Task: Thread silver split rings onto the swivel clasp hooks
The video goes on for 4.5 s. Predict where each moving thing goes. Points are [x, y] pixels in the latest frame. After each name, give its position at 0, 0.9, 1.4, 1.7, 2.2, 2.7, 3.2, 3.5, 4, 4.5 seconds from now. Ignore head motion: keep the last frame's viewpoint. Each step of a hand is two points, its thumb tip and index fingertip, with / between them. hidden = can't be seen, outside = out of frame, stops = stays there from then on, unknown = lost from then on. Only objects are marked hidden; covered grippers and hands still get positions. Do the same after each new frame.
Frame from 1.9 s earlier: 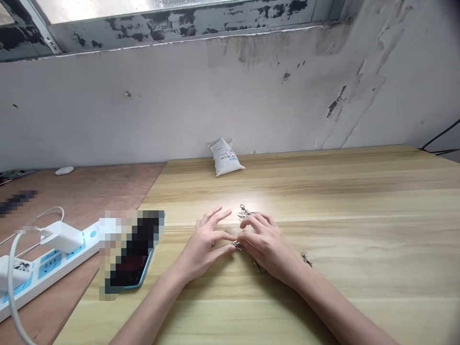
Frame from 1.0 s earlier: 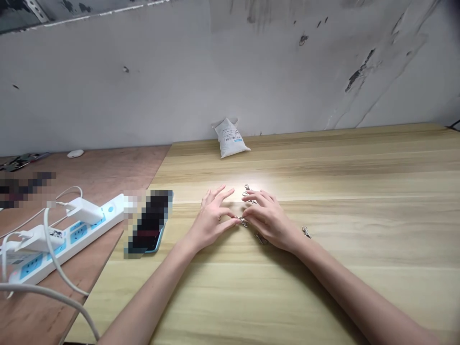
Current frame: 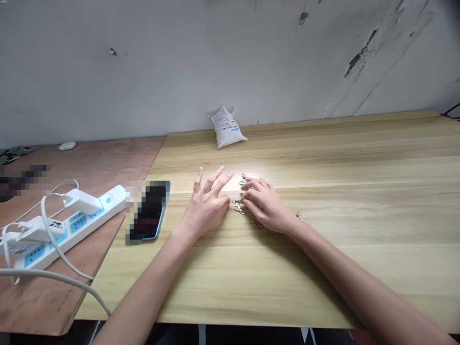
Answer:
silver split ring: hidden [215, 205] [220, 202] [223, 202] [224, 201] [228, 200] [229, 203] [229, 203] [229, 203] [229, 207]
left hand: [228, 200]/[227, 207] [212, 199]/[212, 195] [219, 202]/[219, 207] [222, 203]/[223, 208] [223, 200]/[224, 204] [226, 199]/[227, 202] [228, 204]/[225, 205] [228, 205]/[226, 206] [228, 205]/[225, 208] [228, 205]/[222, 209]
right hand: [247, 200]/[243, 204] [250, 193]/[243, 190] [240, 203]/[242, 213] [244, 199]/[243, 207] [244, 201]/[242, 204] [243, 198]/[242, 202] [240, 198]/[238, 202] [240, 198]/[238, 202] [238, 199]/[237, 203] [238, 204]/[238, 208]

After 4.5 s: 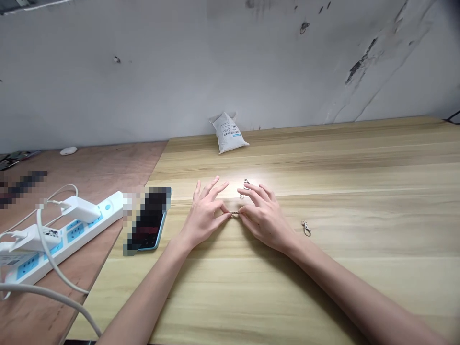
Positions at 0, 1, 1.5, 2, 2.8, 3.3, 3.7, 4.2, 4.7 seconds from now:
silver swivel clasp hook: [236, 214] [237, 214] [239, 213] [241, 209] [243, 214] [243, 213] [244, 211] [245, 216] [245, 204]
silver split ring: [232, 215] [235, 216] [234, 213] [236, 209] [241, 217] [240, 216] [240, 213] [242, 220] [242, 207]
left hand: [230, 213]/[224, 217] [235, 218]/[232, 218] [231, 212]/[229, 217] [233, 209]/[234, 211] [237, 220]/[237, 223] [237, 218]/[237, 221] [237, 215]/[236, 219] [237, 221]/[240, 226] [227, 207]/[230, 204]
right hand: [241, 212]/[241, 217] [243, 213]/[240, 217] [247, 213]/[243, 217] [249, 209]/[246, 213] [248, 210]/[245, 213] [249, 211]/[248, 215] [250, 211]/[248, 214] [252, 212]/[250, 216] [253, 204]/[250, 206]

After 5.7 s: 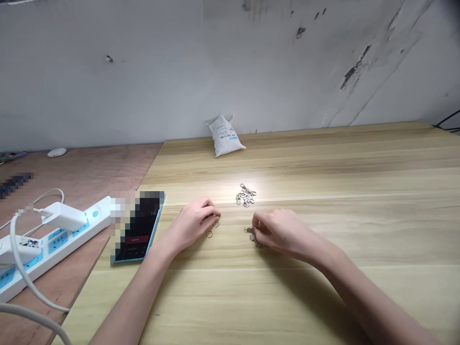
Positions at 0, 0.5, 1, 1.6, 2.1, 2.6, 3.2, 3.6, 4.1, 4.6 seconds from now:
silver swivel clasp hook: [249, 230] [238, 232] [235, 221] [235, 217] [234, 220] [236, 217] [232, 218] [233, 216] [233, 214] [236, 213]
silver split ring: [218, 216] [217, 215] [230, 220] [228, 215] [229, 221] [230, 219] [230, 218] [230, 217] [230, 212] [232, 213]
left hand: [216, 216]/[219, 220] [216, 218]/[217, 220] [227, 219]/[228, 224] [222, 214]/[224, 217] [225, 219]/[225, 224] [226, 220]/[225, 224] [227, 218]/[228, 221] [226, 216]/[228, 219] [228, 214]/[230, 208] [224, 214]/[225, 214]
right hand: [263, 229]/[264, 235] [252, 231]/[250, 235] [242, 221]/[240, 224] [244, 217]/[241, 220] [241, 217]/[239, 221] [244, 215]/[242, 218] [235, 217]/[233, 219] [235, 216]/[233, 220] [233, 216]/[229, 219] [241, 214]/[241, 221]

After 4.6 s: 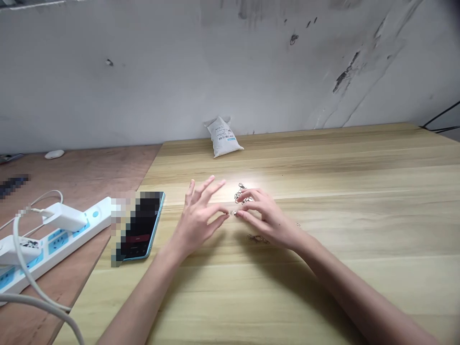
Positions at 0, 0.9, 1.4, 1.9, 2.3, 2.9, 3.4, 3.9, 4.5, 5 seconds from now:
silver swivel clasp hook: [236, 211] [249, 206] [249, 206] hidden hidden hidden hidden hidden hidden hidden
silver swivel clasp hook: hidden [251, 239] [244, 238] [242, 231] [242, 230] [243, 226] [240, 222] [240, 221] [236, 214] [236, 211]
silver split ring: [232, 212] [256, 211] hidden hidden hidden hidden hidden hidden hidden hidden
silver split ring: hidden [216, 236] [225, 235] [229, 233] hidden hidden hidden hidden [229, 233] [229, 233]
silver split ring: hidden [215, 242] [227, 237] [244, 262] [251, 271] [250, 262] [238, 229] [238, 223] [232, 217] [229, 213]
left hand: [224, 212]/[225, 212] [205, 220]/[206, 224] [219, 233]/[219, 239] [227, 237]/[228, 235] [250, 268]/[249, 270] [248, 256]/[248, 263] [237, 231]/[249, 233] [238, 225]/[243, 226] [230, 218]/[228, 223] [227, 214]/[225, 217]
right hand: [241, 212]/[240, 219] [259, 235]/[265, 248] [253, 235]/[254, 239] [252, 231]/[252, 234] [249, 233]/[252, 234] [252, 226]/[254, 229] [240, 222]/[245, 223] [243, 219]/[241, 224] [243, 212]/[242, 216] [243, 211]/[244, 216]

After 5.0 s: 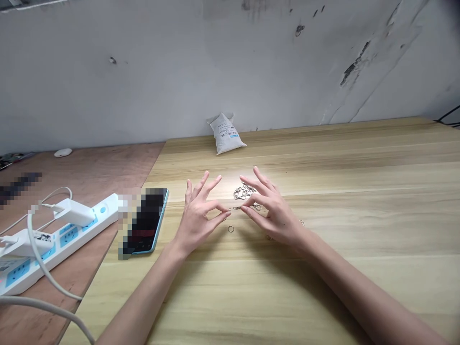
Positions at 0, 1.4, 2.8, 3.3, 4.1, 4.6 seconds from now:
silver swivel clasp hook: [238, 208] [236, 213] [237, 211] [243, 203] [255, 207] hidden
silver swivel clasp hook: [270, 238] [270, 238] [270, 238] [270, 238] [272, 235] [246, 215]
silver split ring: [223, 217] [223, 217] [223, 217] [223, 217] [228, 215] [228, 209]
silver split ring: [231, 210] [235, 216] [234, 212] [243, 211] [257, 211] hidden
right hand: [246, 208]/[246, 213] [236, 220]/[229, 223] [241, 213]/[238, 220] [246, 203]/[243, 204] [283, 234]/[282, 236] [252, 219]/[250, 223]

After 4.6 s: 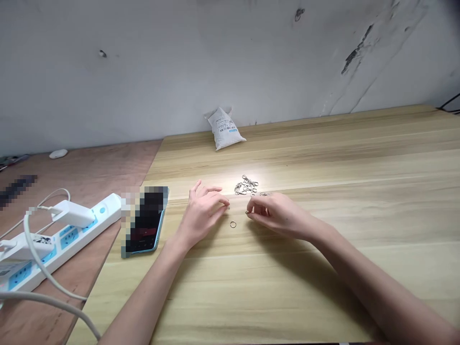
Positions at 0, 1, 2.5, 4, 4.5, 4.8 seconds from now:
silver swivel clasp hook: [249, 211] [237, 205] [236, 209] stops
silver split ring: [229, 205] [232, 207] [232, 211] stops
right hand: [254, 214]/[252, 218] [241, 204]/[241, 209] [242, 207]/[239, 212] stops

